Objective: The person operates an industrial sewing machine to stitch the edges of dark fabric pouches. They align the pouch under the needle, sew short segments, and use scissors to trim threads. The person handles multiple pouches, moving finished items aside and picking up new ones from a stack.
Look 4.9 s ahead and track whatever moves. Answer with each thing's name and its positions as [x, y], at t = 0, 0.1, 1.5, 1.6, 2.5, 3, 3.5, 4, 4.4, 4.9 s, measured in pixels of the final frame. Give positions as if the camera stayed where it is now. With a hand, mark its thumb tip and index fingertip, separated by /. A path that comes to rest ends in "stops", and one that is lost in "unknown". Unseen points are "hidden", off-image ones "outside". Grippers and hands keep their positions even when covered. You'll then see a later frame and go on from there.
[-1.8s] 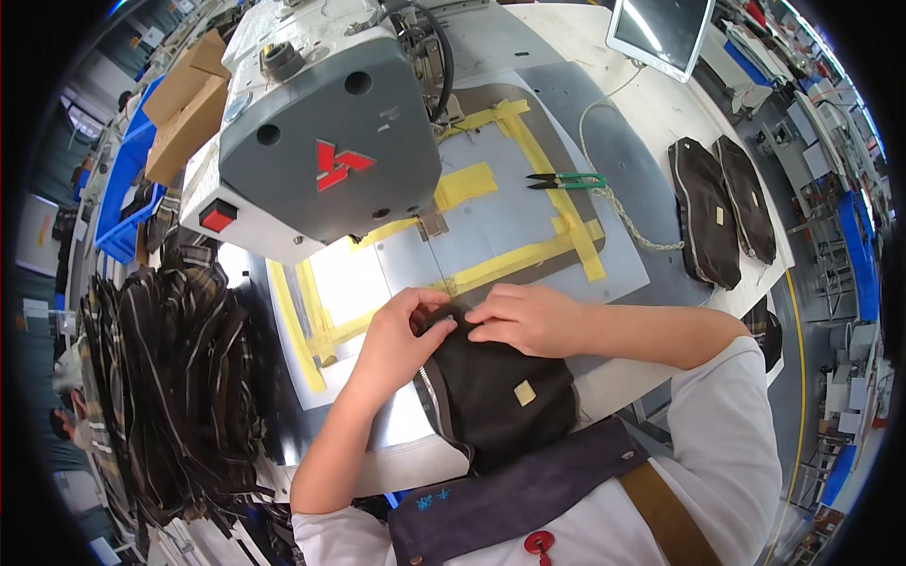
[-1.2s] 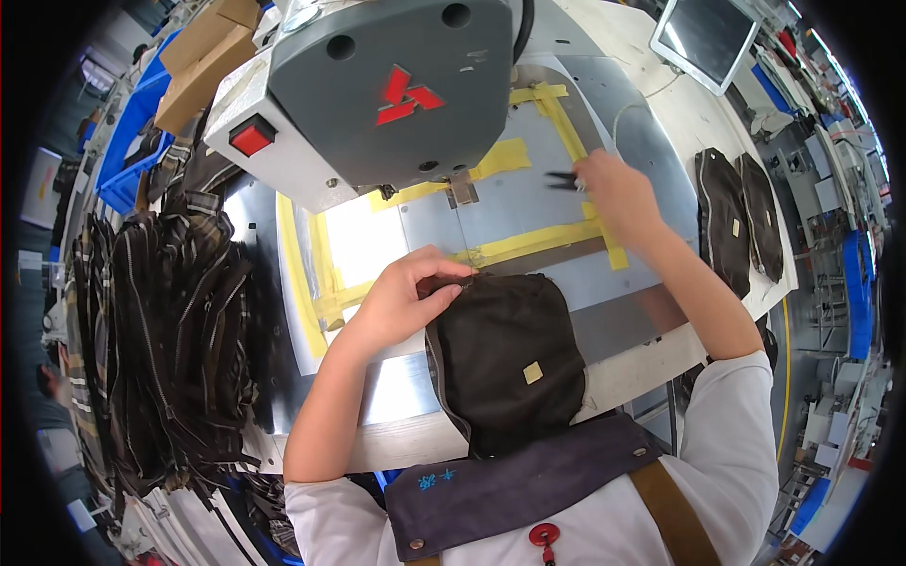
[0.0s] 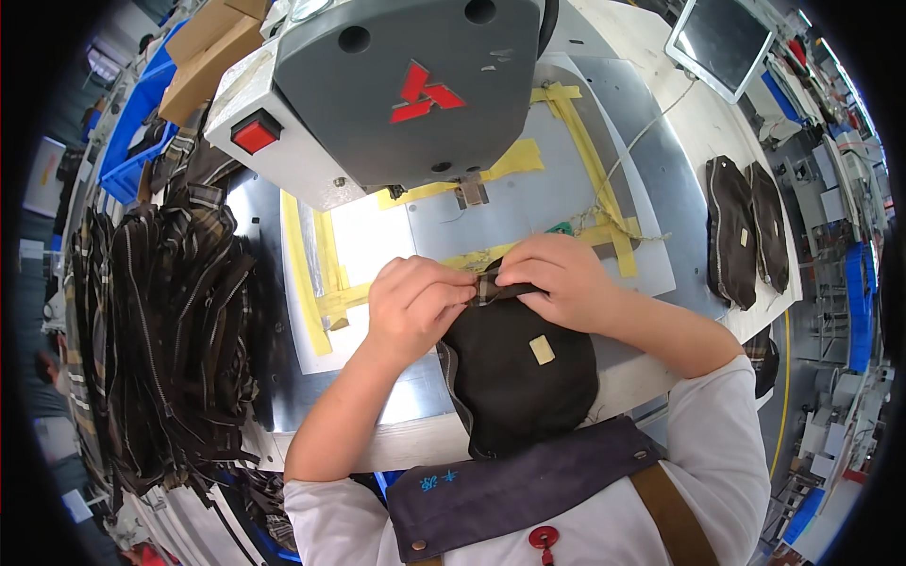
dark zippered pouch: [520, 361] [521, 361] [729, 221] stops
dark zippered pouch: hidden hidden hidden hidden [313, 388] [465, 314] [545, 324] [516, 339] [464, 323] [475, 347]
green thread snips: [552, 233] [552, 233] [548, 239] [558, 232] [634, 203] stops
left hand: [462, 292]/[461, 290] [460, 293]/[460, 284] [221, 312]/[209, 301] [152, 319]/[138, 308] [230, 454]/[235, 443] [395, 275]/[398, 250] [480, 265]/[481, 241] [462, 250]/[459, 232] [426, 223]/[420, 211] [451, 252]/[454, 243]
right hand: [512, 300]/[508, 285] [518, 304]/[513, 292] [575, 243]/[560, 225] [586, 239]/[573, 220] [533, 386]/[494, 297] [572, 256]/[561, 234] [536, 268]/[550, 236] [501, 251]/[502, 252] [489, 230]/[485, 223] [476, 239]/[476, 227]

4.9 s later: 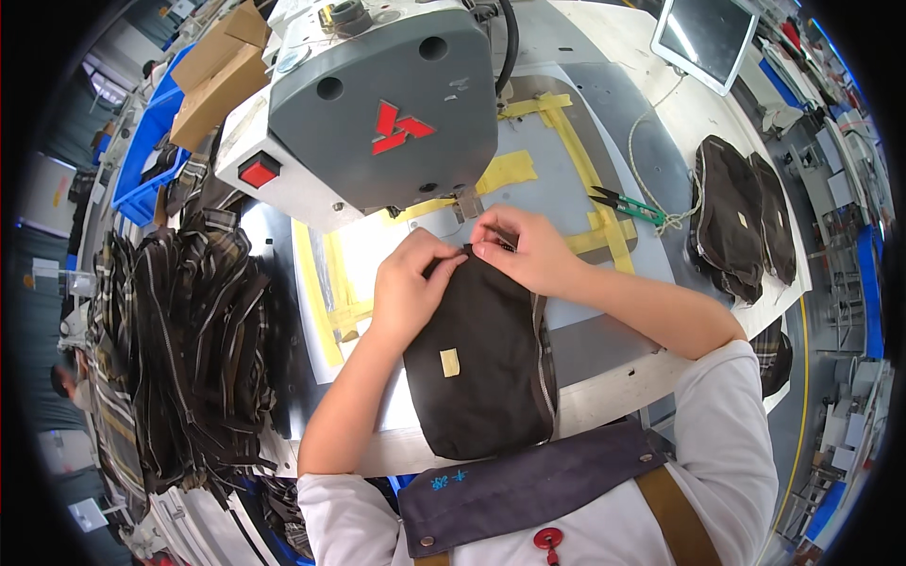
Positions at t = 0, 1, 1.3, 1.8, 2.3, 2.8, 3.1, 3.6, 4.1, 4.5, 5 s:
right hand: [475, 250]/[476, 239] [482, 262]/[480, 258] [470, 253]/[475, 253] [471, 245]/[476, 247] [487, 265]/[475, 249] [495, 267]/[479, 259] [485, 260]/[483, 251] [477, 251]/[482, 250] [485, 241]/[487, 238] [479, 254]/[478, 245] [472, 250]/[476, 249]

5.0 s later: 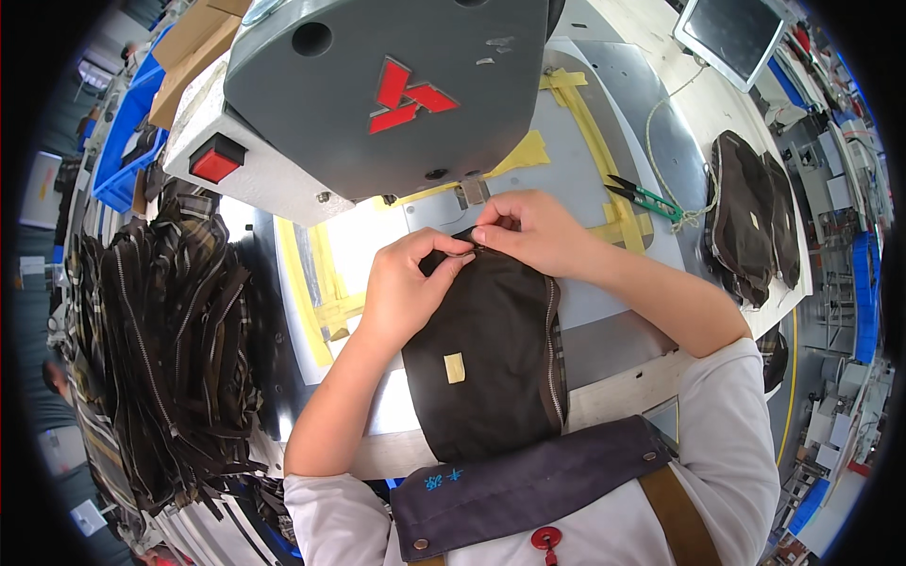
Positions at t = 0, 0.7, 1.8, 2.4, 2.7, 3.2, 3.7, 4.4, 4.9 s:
dark zippered pouch: [484, 354] [483, 354] [483, 352] [486, 347] [489, 350] [490, 353] [489, 351] [505, 329] [504, 320]
left hand: [462, 260]/[458, 250] [460, 258]/[457, 249] [459, 252]/[454, 240] [454, 240]/[449, 235] [456, 240]/[452, 236] [461, 246]/[454, 241] [458, 239]/[453, 234] [463, 216]/[450, 213] [457, 211]/[444, 208]
right hand: [476, 240]/[479, 239] [482, 251]/[483, 244] [480, 245]/[480, 236] [481, 245]/[489, 236] [482, 247]/[488, 240] [482, 250]/[484, 239] [485, 244]/[491, 234] [496, 206]/[498, 191] [492, 198]/[492, 187]

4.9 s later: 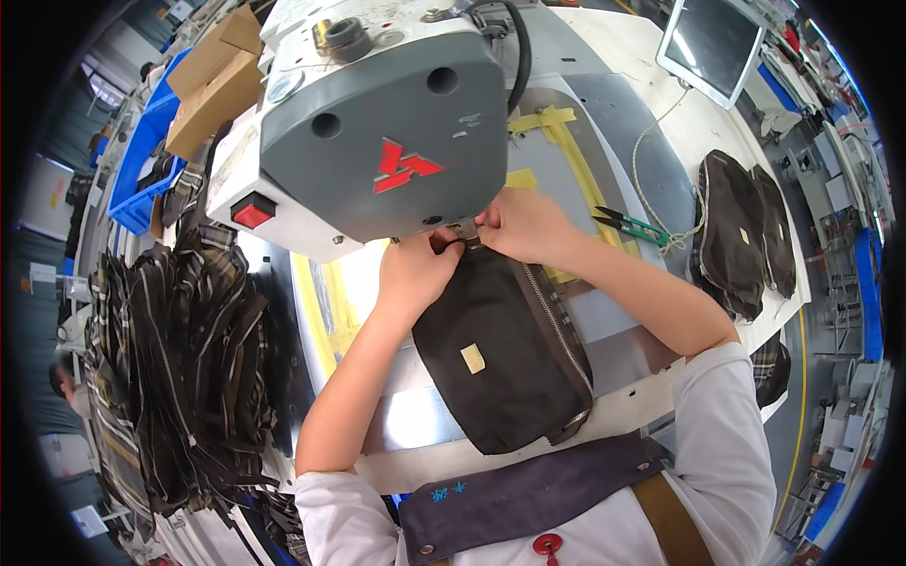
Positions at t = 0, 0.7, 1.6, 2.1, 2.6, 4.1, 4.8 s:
dark zippered pouch: [503, 347] [501, 343] [490, 340] [492, 340] [490, 342] [486, 343] [481, 345]
left hand: [457, 247]/[446, 244] [457, 236]/[446, 222] [453, 232]/[442, 216] [465, 273]/[460, 239] stops
right hand: [488, 234]/[489, 223] [493, 236]/[480, 236] [490, 249]/[474, 237] [495, 231]/[484, 219] [491, 227]/[490, 217] [489, 229]/[489, 216] [492, 237]/[485, 236]

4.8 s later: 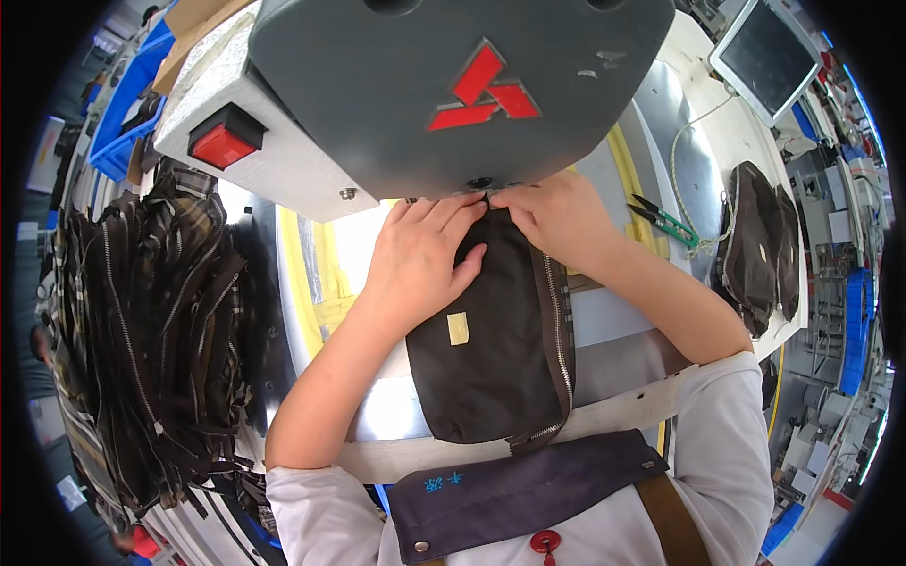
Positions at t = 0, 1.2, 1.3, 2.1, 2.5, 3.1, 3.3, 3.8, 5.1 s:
dark zippered pouch: [491, 328] [491, 328] [491, 328] [488, 310] [489, 315] [495, 321] [496, 323] [495, 323] [467, 339]
left hand: [473, 246]/[480, 210] [471, 249]/[476, 206] [471, 249]/[476, 206] [464, 229]/[463, 194] [466, 234]/[465, 198] [472, 247]/[473, 213] [473, 247]/[474, 213] [472, 241]/[474, 208] [456, 226]/[440, 210]
right hand: [515, 208]/[508, 205] [525, 223]/[502, 201] [524, 222]/[502, 201] [521, 207]/[501, 187] [522, 208]/[502, 189] [524, 221]/[502, 199] [526, 221]/[505, 198] [526, 219]/[504, 196] [500, 241]/[496, 228]

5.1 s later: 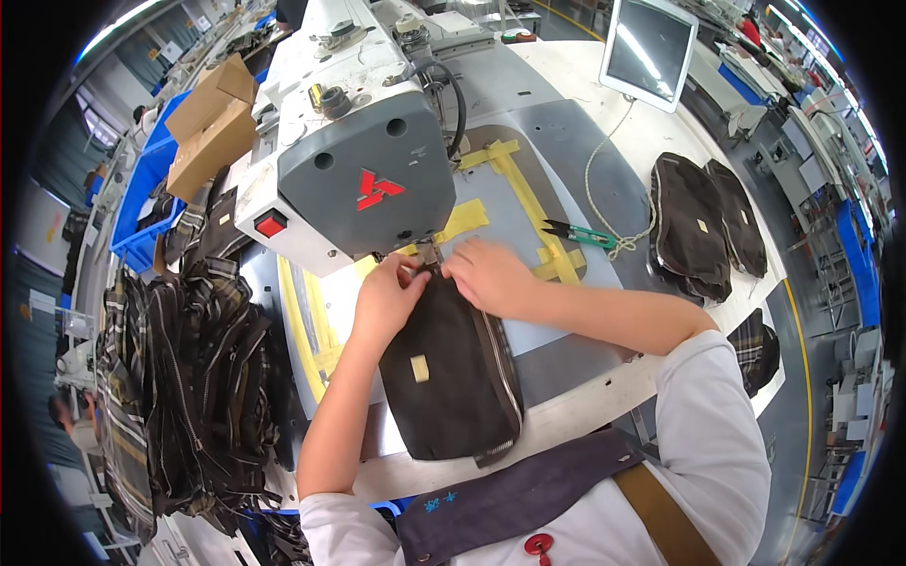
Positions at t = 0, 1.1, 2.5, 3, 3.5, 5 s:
dark zippered pouch: [449, 368] [457, 402] [466, 391] [505, 387] [483, 361] [486, 370]
green thread snips: [582, 235] [456, 294] [499, 210] stops
left hand: [424, 281]/[412, 272] [446, 332]/[447, 322] [446, 341]/[443, 343] [470, 359]/[457, 308] [438, 320]/[423, 306] [433, 292]/[433, 295]
right hand: [459, 286]/[453, 276] [475, 292]/[477, 283] [495, 353]/[490, 335] [473, 351]/[474, 330] [473, 288]/[462, 268] [449, 286]/[443, 278]

